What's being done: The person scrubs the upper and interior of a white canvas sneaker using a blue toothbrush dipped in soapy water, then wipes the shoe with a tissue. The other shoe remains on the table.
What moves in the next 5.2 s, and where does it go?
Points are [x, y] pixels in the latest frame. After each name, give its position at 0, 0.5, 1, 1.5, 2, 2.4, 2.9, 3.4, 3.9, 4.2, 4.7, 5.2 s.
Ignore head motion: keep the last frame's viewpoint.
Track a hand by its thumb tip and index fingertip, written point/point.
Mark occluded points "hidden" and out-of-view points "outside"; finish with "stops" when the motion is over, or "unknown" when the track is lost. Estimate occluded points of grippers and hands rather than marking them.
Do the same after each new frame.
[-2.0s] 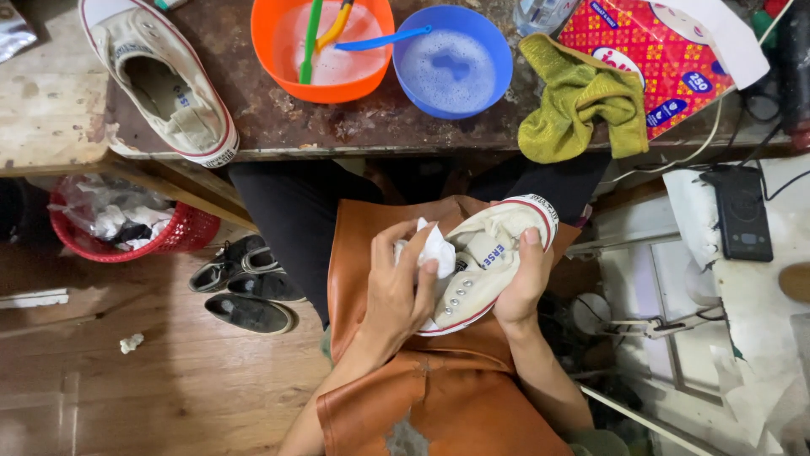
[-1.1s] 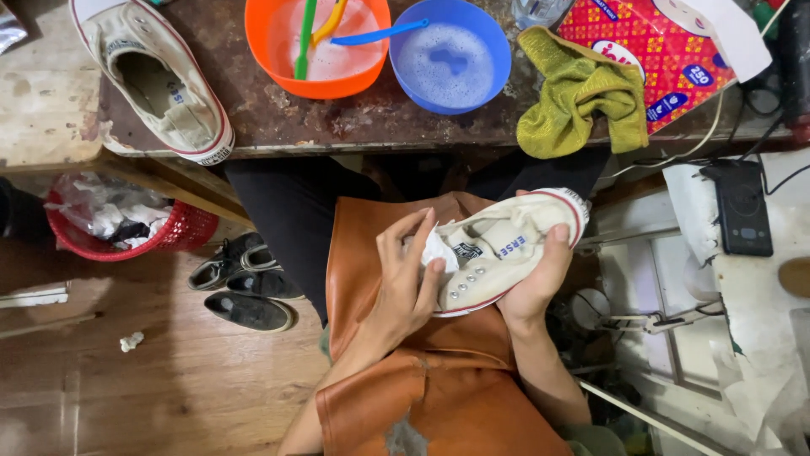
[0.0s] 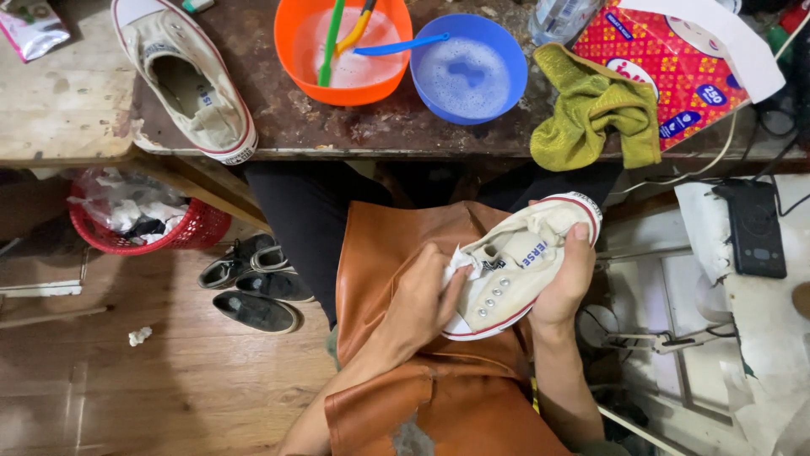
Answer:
white canvas sneaker: [516, 269] [515, 267] [500, 274] [520, 265] [513, 264] [506, 263] [504, 253] [482, 272] [465, 278] [484, 271] [487, 270] [499, 258]
crumpled white tissue: [461, 265] [453, 264] [447, 271] [430, 259] [360, 257] [350, 247] [430, 255] [417, 250] [399, 245] [364, 250] [156, 346] hidden
left hand: [466, 267]/[451, 275] [459, 264]/[442, 260] [450, 272]/[434, 266] [427, 252]/[434, 258] [353, 247]/[365, 255] [351, 251]/[359, 256] [431, 274]/[421, 237] [422, 256]/[425, 259] [405, 249]/[414, 258] [363, 254]/[358, 231] [180, 351]/[151, 359] [190, 232]/[168, 231]
right hand: [578, 223]/[547, 202] [575, 224]/[543, 199] [521, 226]/[512, 213] [561, 212]/[540, 205] [566, 211]/[538, 204] [566, 215]/[534, 199] [563, 221]/[540, 197] [530, 230]/[504, 213] [522, 213]/[492, 202] [549, 218]/[519, 203] [556, 224]/[517, 205] [577, 211]/[551, 192]

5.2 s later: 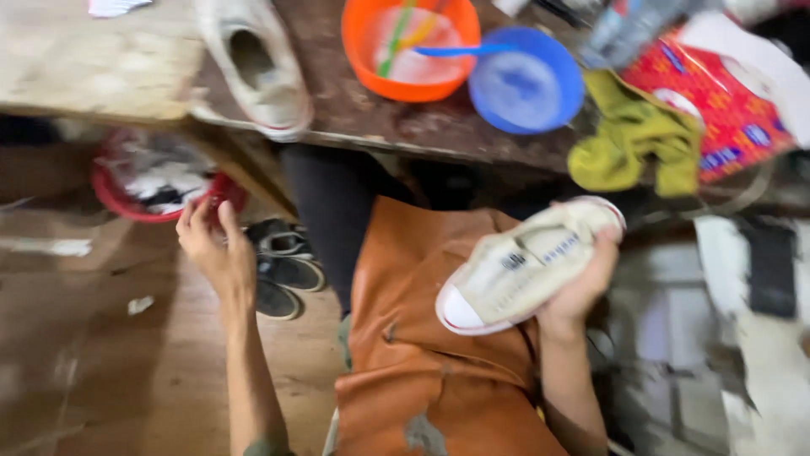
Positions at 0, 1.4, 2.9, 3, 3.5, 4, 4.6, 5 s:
white canvas sneaker: [526, 266] [450, 234] [447, 229] [451, 232] [483, 334] [517, 349] [511, 309] [470, 301]
left hand: [229, 209]/[208, 206] [457, 279]/[438, 228] [460, 303]/[462, 232] [467, 303]/[472, 249] [464, 302]/[492, 302] [490, 329]/[519, 325] [463, 305]/[478, 273] [443, 291]/[452, 275]
right hand: [611, 227]/[585, 207] [516, 230]/[501, 241] [511, 268]/[507, 261] [500, 284]/[508, 267] [530, 288]/[532, 267] [508, 292]/[515, 294] [498, 261]/[511, 269] [483, 52]/[489, 56]

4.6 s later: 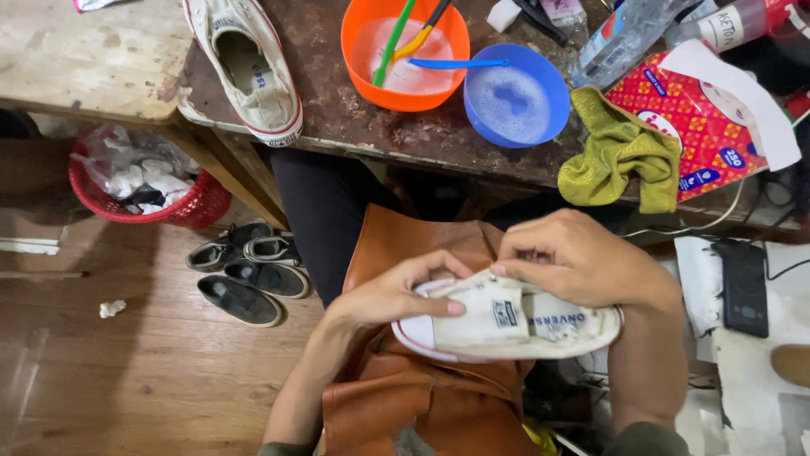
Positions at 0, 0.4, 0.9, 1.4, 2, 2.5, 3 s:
white canvas sneaker: [506, 318] [463, 309] [453, 299] stops
blue toothbrush: [458, 63] [458, 63] [451, 58] [444, 53] [468, 66] [529, 55] [549, 104]
left hand: [458, 312]/[474, 281] [436, 297]/[446, 281] [427, 289]/[436, 281] stops
right hand: [496, 270]/[508, 278] [491, 61]/[497, 66] [466, 41]/[471, 48] [470, 36]/[468, 36] [487, 65]/[506, 72] [551, 65]/[564, 81] [570, 105]/[577, 113]

